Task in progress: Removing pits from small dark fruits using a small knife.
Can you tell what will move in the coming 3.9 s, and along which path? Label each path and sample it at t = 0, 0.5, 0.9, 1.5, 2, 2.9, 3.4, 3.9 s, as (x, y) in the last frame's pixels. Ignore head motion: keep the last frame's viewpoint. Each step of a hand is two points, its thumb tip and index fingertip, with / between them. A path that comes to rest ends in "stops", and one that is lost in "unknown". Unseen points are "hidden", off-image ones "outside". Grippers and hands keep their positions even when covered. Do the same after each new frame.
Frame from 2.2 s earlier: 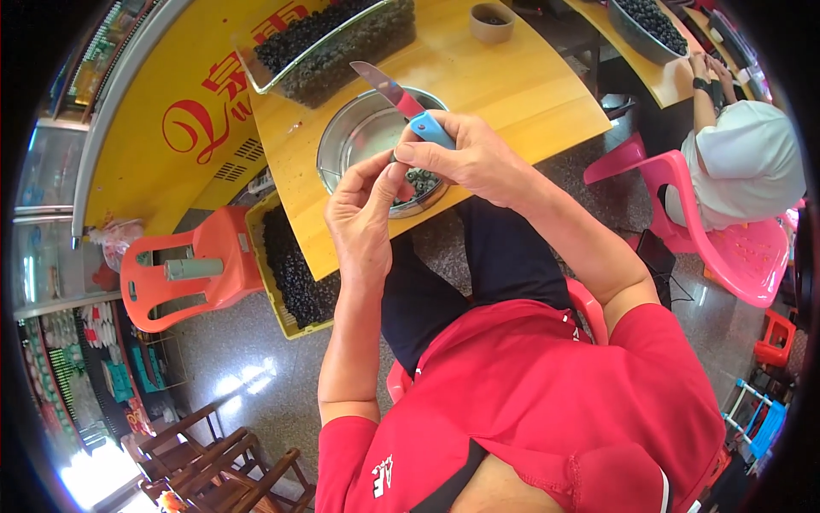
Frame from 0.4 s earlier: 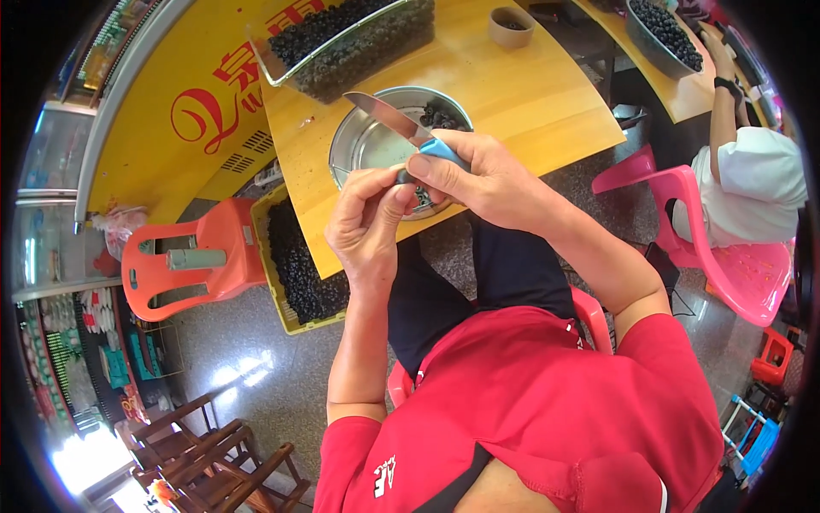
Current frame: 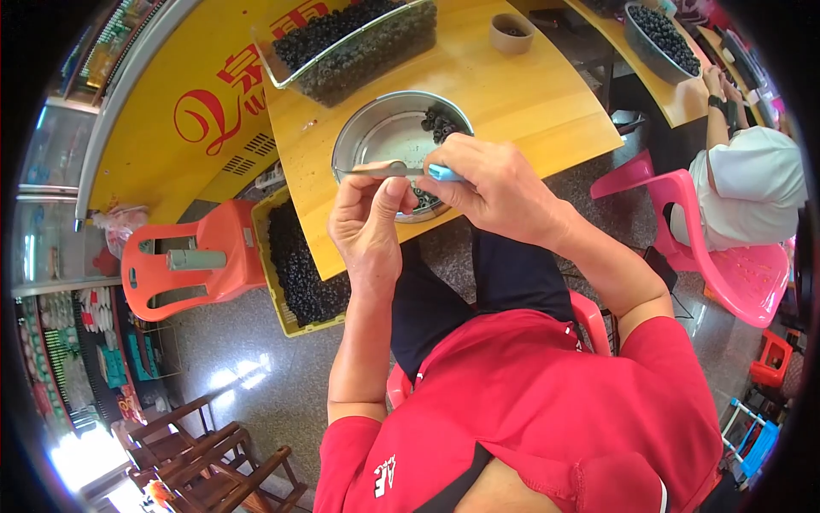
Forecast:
small knife with blue handle: (418, 172) (423, 174) (425, 175) (413, 142) (477, 103) (495, 119) (481, 117) (449, 113)
small dark round fruit: (397, 168) (404, 169) (405, 173) (406, 189) hidden hidden hidden hidden
left hand: (395, 181)/(390, 166) (402, 181)/(395, 164) (400, 187)/(394, 170) (410, 204)/(399, 185) (288, 261)/(282, 263) (392, 168)/(381, 165) (386, 181)/(381, 174) (423, 165)/(416, 152)
right hand: (431, 181)/(439, 166) (443, 177)/(446, 161) (445, 176)/(448, 160) (410, 177)/(426, 187) (464, 131)/(467, 144) (486, 136)/(486, 152) (473, 136)/(473, 154) (436, 141)/(431, 143)

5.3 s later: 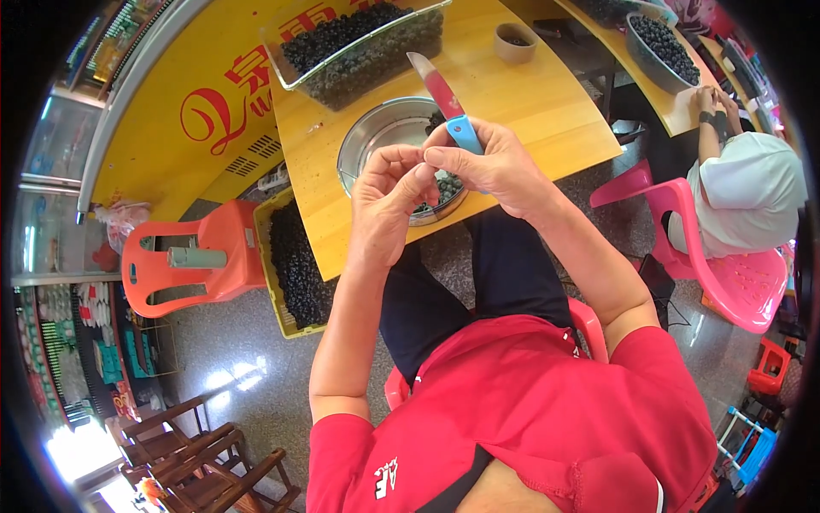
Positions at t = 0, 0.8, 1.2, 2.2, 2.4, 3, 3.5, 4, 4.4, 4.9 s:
small knife with blue handle: (452, 112) (461, 105) (456, 108) (434, 165) (439, 163) (428, 139) (454, 135) (507, 123) (518, 129) (507, 129)
small dark round fruit: (424, 160) (433, 159) (427, 157) (416, 160) (420, 160) (406, 176) (298, 219) hidden hidden hidden
left hand: (423, 166)/(422, 152) (431, 171)/(430, 155) (427, 169)/(426, 152) (414, 170)/(414, 154) (416, 171)/(414, 154) (406, 188)/(404, 169) (304, 230)/(294, 222) (281, 242)/(271, 236) (386, 168)/(382, 161) (384, 180)/(381, 173)
right hand: (435, 153)/(430, 154) (443, 142)/(437, 137) (439, 146)/(433, 147) (455, 173)/(449, 155) (458, 170)/(451, 152) (431, 165)/(442, 167) (443, 153)/(447, 161) (495, 140)/(496, 152) (510, 147)/(508, 158) (501, 148)/(498, 161)

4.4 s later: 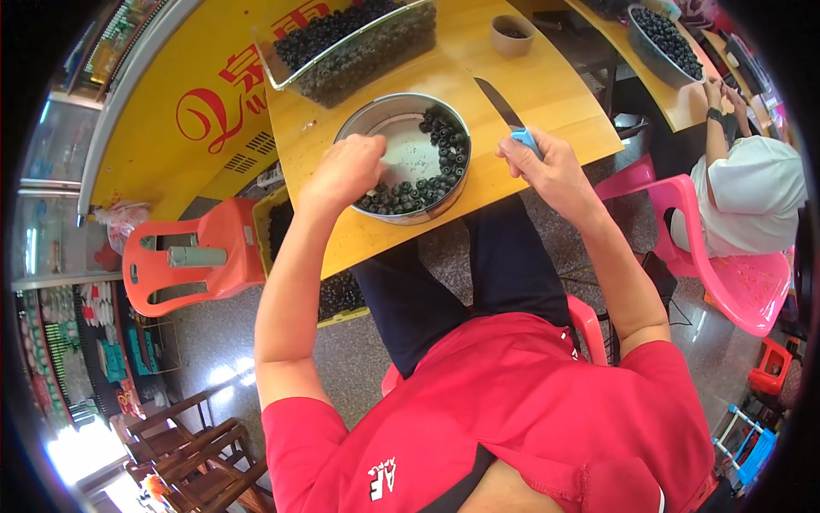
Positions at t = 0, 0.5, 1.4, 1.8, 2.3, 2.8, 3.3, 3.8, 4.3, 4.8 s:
small knife with blue handle: (515, 124) (504, 124) (442, 108) (451, 104) (448, 105) (445, 110) (427, 162) (433, 162) (418, 141) (425, 134)
small dark round fruit: hidden hidden (414, 147) (417, 153) (423, 154) (418, 158) (406, 159) (410, 161) (403, 170) (413, 175)
left hand: (381, 164)/(377, 157) (380, 176)/(377, 168) (410, 159)/(404, 144) (421, 167)/(418, 149) (420, 165)/(421, 148) (422, 170)/(419, 155) (405, 170)/(404, 158) (407, 172)/(406, 158) (402, 180)/(400, 166) (413, 186)/(408, 169)
right hand: (507, 143)/(505, 154) (497, 144)/(495, 157) (425, 145)/(414, 138) (429, 146)/(427, 147) (431, 143)/(430, 152) (426, 148)/(427, 156) (445, 172)/(447, 156) (456, 171)/(454, 154) (422, 167)/(434, 176) (421, 162)/(423, 180)

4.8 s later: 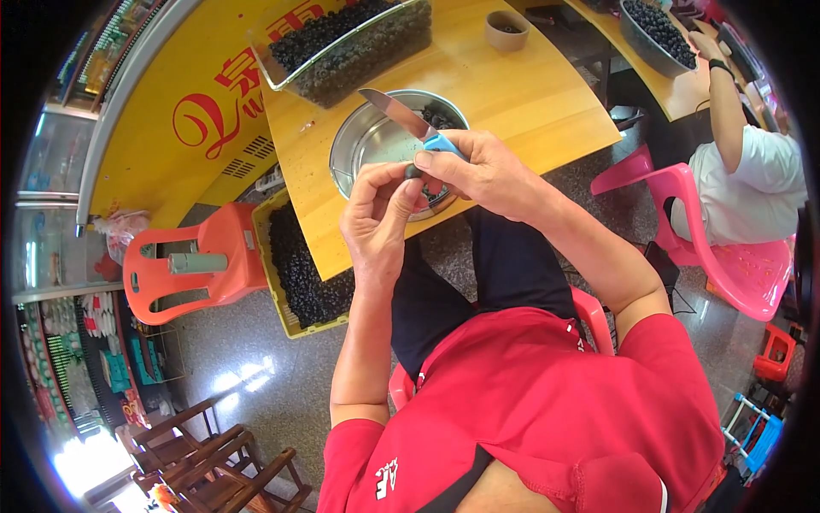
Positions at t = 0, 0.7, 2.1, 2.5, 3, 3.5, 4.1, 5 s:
small knife with blue handle: (423, 131) (429, 126) (430, 125) (403, 143) (521, 96) (529, 97) (524, 96) (438, 107)
small dark round fruit: (413, 172) (413, 165) (400, 164) (382, 194) hidden hidden hidden hidden
left hand: (413, 183)/(407, 167) (416, 173)/(413, 161) (401, 176)/(398, 162) (370, 203)/(365, 190) (288, 284)/(278, 285) (400, 175)/(402, 165) (412, 151)/(407, 140) (413, 165)/(415, 154)
right hand: (420, 159)/(423, 177) (422, 157)/(428, 170) (425, 158)/(431, 159) (402, 165)/(402, 180) (504, 105)/(502, 116) (516, 108)/(510, 118) (508, 111)/(504, 120) (424, 140)/(422, 147)

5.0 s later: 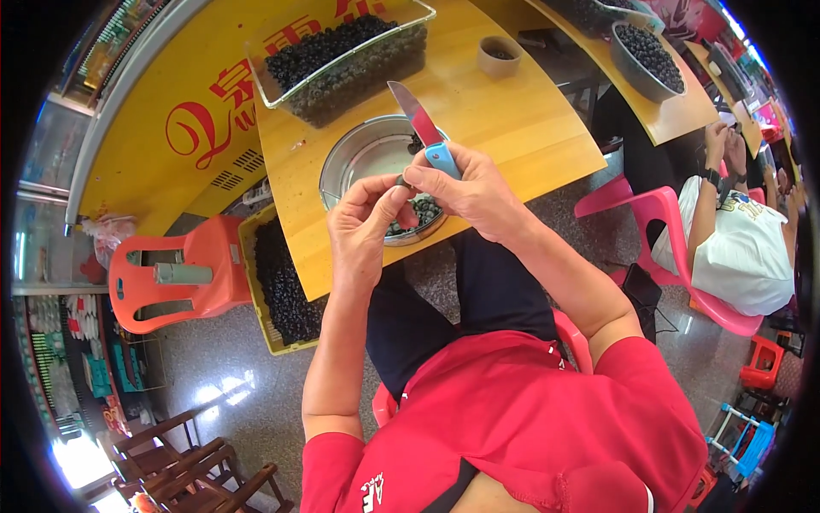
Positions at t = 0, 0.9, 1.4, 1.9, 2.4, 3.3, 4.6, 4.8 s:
small knife with blue handle: (429, 136) (429, 161) (403, 161) (515, 117) (511, 125) (438, 144) (414, 188) (413, 189)
small dark round fruit: (405, 182) (395, 196) (385, 206) hidden hidden hidden hidden hidden
left hand: (402, 191)/(404, 180) (391, 201)/(390, 188) (382, 219)/(379, 201) (273, 289)/(269, 288) (366, 208)/(367, 199) (414, 193)/(400, 172) (396, 195)/(391, 182) (395, 196)/(390, 180)
right hand: (415, 168)/(412, 175) (428, 179)/(436, 171) (396, 188)/(397, 202) (498, 127)/(495, 138) (501, 136)/(497, 146) (421, 181)/(415, 179) (427, 199)/(430, 183) (431, 199)/(435, 185)

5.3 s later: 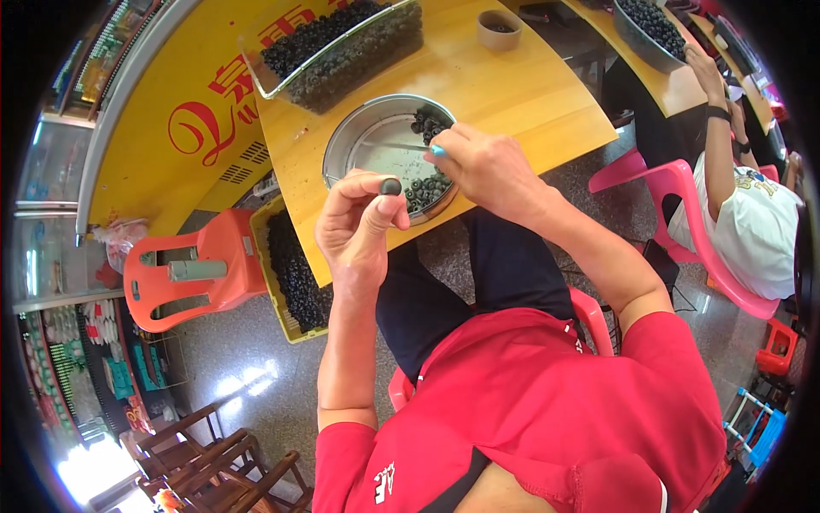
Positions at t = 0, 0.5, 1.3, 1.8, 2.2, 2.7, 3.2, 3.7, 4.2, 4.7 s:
small knife with blue handle: (429, 149) (404, 137) (520, 98) (526, 97) (452, 115) (422, 111) (413, 111) (409, 113) (401, 162) (407, 136)
small dark round fruit: hidden hidden hidden hidden (395, 151) (390, 153) (384, 157) (390, 163) (386, 158) (369, 173)
left hand: (388, 194)/(382, 176) (385, 193)/(380, 176) (285, 225)/(278, 216) (377, 189)/(366, 178) (404, 166)/(393, 145) (392, 168)/(394, 140) (385, 170)/(383, 151) (389, 171)/(391, 161) (383, 169)/(383, 164) (374, 186)/(370, 174)
right hand: (434, 160)/(440, 149) (394, 167)/(396, 185) (508, 110)/(503, 122) (513, 110)/(508, 121) (444, 138)/(441, 145) (402, 150)/(400, 150) (397, 150)/(397, 155) (399, 146)/(398, 157) (417, 172)/(418, 157) (408, 163)/(415, 158)

